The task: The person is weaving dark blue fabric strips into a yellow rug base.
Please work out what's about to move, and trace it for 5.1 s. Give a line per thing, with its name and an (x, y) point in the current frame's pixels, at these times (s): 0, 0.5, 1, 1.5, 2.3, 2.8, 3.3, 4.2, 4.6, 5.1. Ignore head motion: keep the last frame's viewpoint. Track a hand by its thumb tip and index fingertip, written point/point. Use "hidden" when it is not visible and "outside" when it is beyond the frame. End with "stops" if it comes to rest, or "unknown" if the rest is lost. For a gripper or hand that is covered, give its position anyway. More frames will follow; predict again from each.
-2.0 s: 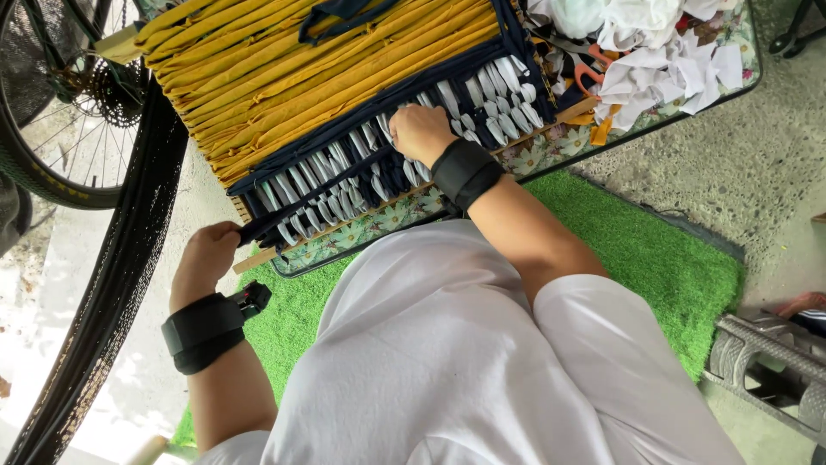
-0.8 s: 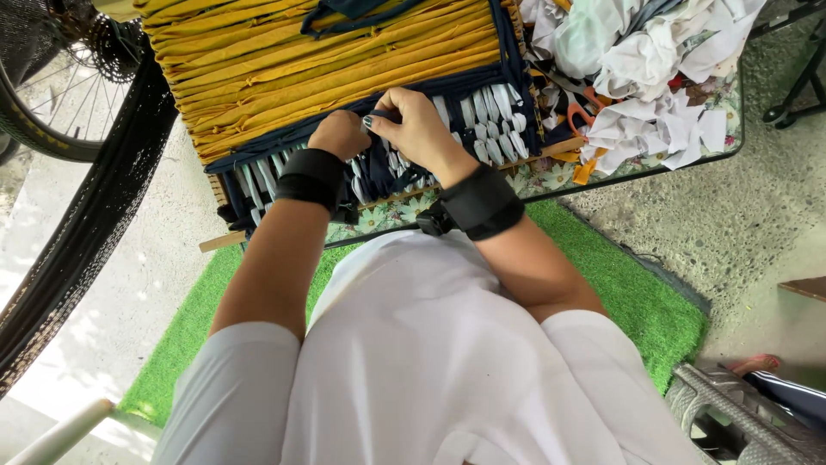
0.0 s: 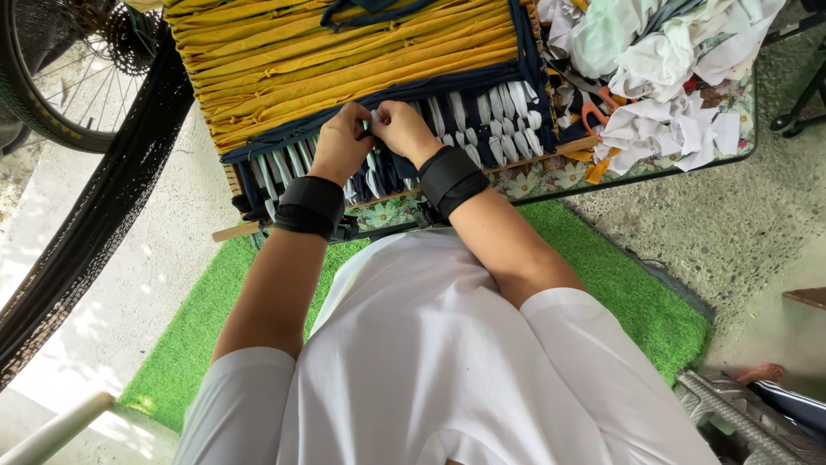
dark blue fabric strip: (366, 128) (315, 165) (323, 155) (404, 68) (380, 121) (366, 125) (324, 160) (432, 83) (420, 109) (383, 123)
left hand: (372, 142)/(362, 120) (227, 182)/(233, 183) (243, 165)/(251, 155) (398, 121)/(394, 121) (375, 137)/(368, 132) (371, 136)/(363, 109) (239, 175)/(250, 175) (410, 127)/(410, 127) (386, 134)/(389, 134) (366, 136)/(370, 135)
right hand: (369, 121)/(377, 126) (394, 122)/(406, 123) (385, 125)/(392, 104) (399, 84)/(379, 71) (381, 121)/(388, 118) (368, 123)/(382, 129) (395, 126)/(400, 122) (427, 91)/(406, 74) (413, 103)/(420, 101) (383, 119)/(388, 108)

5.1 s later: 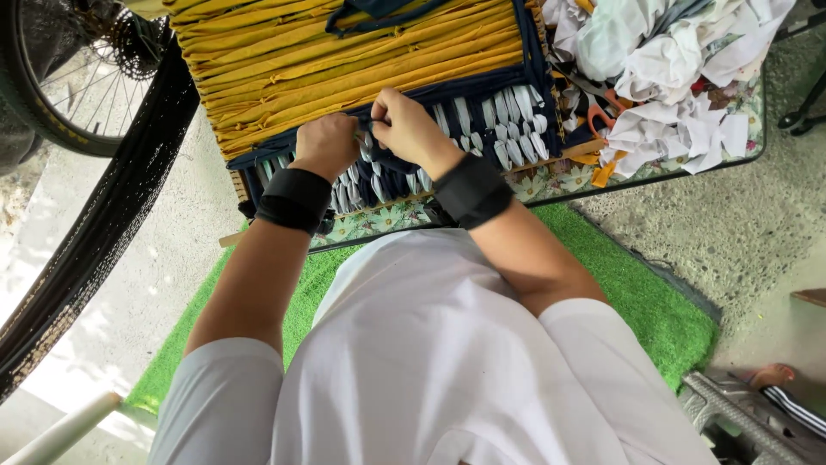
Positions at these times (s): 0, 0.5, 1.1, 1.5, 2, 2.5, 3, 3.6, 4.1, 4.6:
dark blue fabric strip: (372, 129) (354, 132) (331, 161) (310, 173) (329, 147) (417, 98) (382, 130) (364, 145) (333, 173) (361, 135)
left hand: (356, 142)/(360, 141) (349, 139)/(351, 128) (297, 159)/(303, 161) (237, 188)/(248, 190) (305, 139)/(315, 137) (384, 146)/(386, 149) (376, 152)/(366, 149) (365, 159)/(363, 144) (270, 187)/(281, 182) (348, 138)/(361, 127)
right hand: (371, 125)/(375, 114) (360, 148)/(358, 140) (366, 131)/(374, 127) (381, 150)/(376, 131) (342, 172)/(343, 144) (408, 108)/(394, 109) (391, 126)/(392, 118) (367, 157)/(380, 156) (388, 142)/(403, 142) (366, 163)/(368, 149)

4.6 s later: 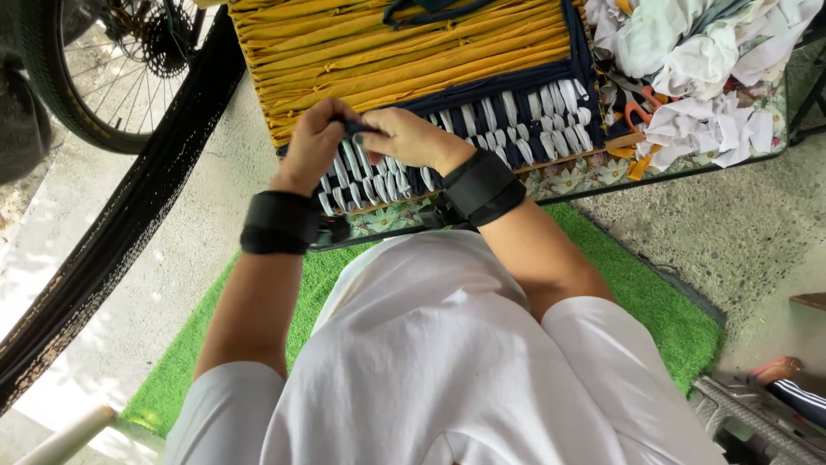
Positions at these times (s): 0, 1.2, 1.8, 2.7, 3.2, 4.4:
dark blue fabric strip: (354, 127) (348, 145) (308, 171) (322, 158) (369, 127) (344, 147)
left hand: (340, 129)/(353, 119) (361, 155)/(358, 141) (282, 184)/(272, 184) (305, 143)/(311, 155) (348, 149)/(346, 152) (344, 154)/(336, 135)
right hand: (357, 153)/(359, 140) (358, 156)/(353, 151) (353, 150)/(373, 153) (329, 171)/(324, 157) (368, 121)/(369, 108) (351, 155)/(346, 151)

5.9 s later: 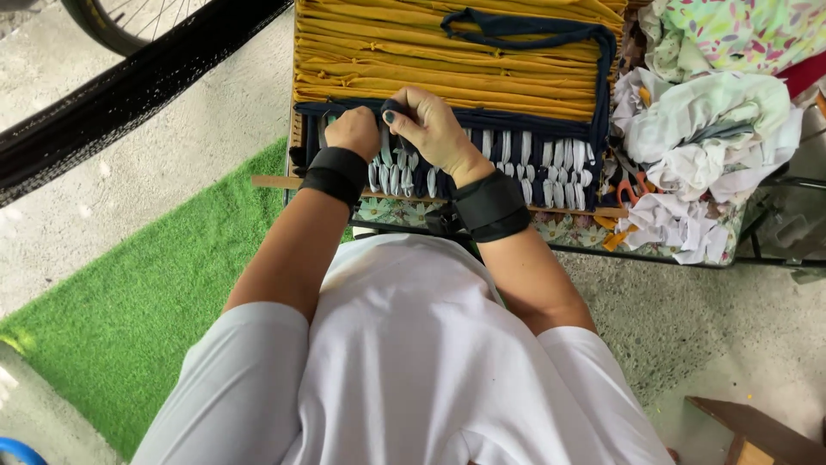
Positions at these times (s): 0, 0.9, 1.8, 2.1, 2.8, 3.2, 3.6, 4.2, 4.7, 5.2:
dark blue fabric strip: (394, 114) (361, 132) (342, 109) (358, 115) (349, 137) (355, 156) (314, 130) (351, 115) (352, 148) (309, 135)
left hand: (378, 127)/(370, 131) (361, 141)/(359, 126) (324, 104)/(338, 112) (346, 139)/(347, 143) (348, 136)/(349, 134) (340, 144)/(330, 126) (281, 122)/(280, 115) (340, 132)/(336, 136) (329, 146)/(335, 143) (289, 131)/(288, 119)
right hand: (386, 117)/(389, 120) (366, 142)/(366, 143) (335, 115)/(335, 116) (354, 116)/(354, 112) (349, 153)/(347, 147) (347, 151)/(342, 145) (367, 115)/(374, 107) (345, 116)/(356, 111) (348, 148)/(353, 139) (339, 111)/(346, 105)

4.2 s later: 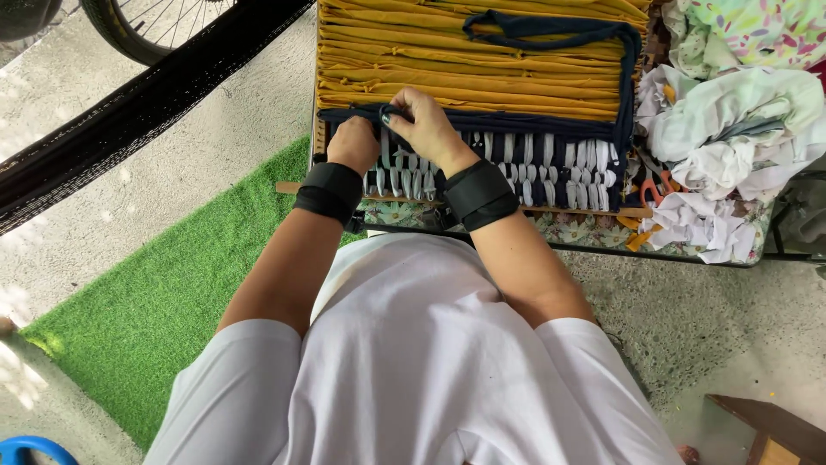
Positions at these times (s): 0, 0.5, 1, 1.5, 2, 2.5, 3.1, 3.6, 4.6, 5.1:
dark blue fabric strip: (391, 116) (387, 148) (348, 137) (372, 118) (373, 138) (358, 151) (353, 121) (353, 131) (335, 143) (336, 148)
left hand: (375, 133)/(371, 136) (366, 148)/(372, 144) (329, 133)/(328, 122) (356, 124)/(364, 124) (360, 143)/(351, 144) (341, 147)/(348, 140) (339, 129)/(340, 127) (342, 138)/(341, 143) (325, 142)/(321, 130) (325, 145)/(327, 138)
right hand: (385, 117)/(396, 112) (382, 149)/(387, 140) (380, 113)/(386, 107) (377, 117)/(377, 114) (375, 137)/(380, 130) (370, 130)/(372, 128) (358, 125)/(359, 116) (363, 137)/(368, 133) (349, 137)/(347, 136) (355, 137)/(353, 138)

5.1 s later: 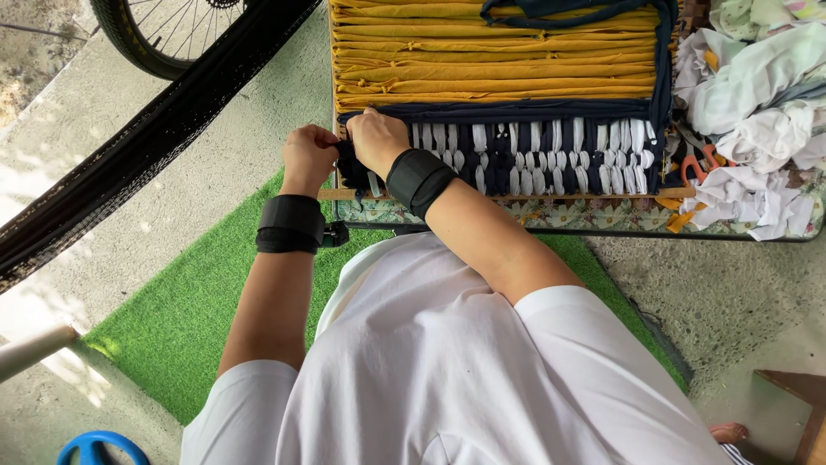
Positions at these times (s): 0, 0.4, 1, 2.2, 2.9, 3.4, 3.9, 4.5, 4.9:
dark blue fabric strip: (343, 151) (342, 150) (346, 147) (346, 143) (343, 138) (346, 141) (349, 140) (354, 153) (368, 153)
left hand: (332, 149)/(333, 142) (333, 145)/(331, 141) (337, 139)/(336, 135) (336, 136)/(339, 131) (330, 130)/(330, 125) (332, 131)/(332, 131) (335, 135)/(331, 131) (333, 153)/(333, 150) (371, 147)/(345, 135)
right hand: (360, 138)/(358, 139) (356, 136)/(353, 137) (353, 129)/(352, 126) (365, 139)/(359, 139) (359, 132)/(346, 132) (361, 137)/(341, 128) (374, 142)/(364, 137) (539, 154)/(536, 140) (577, 176)/(601, 142)

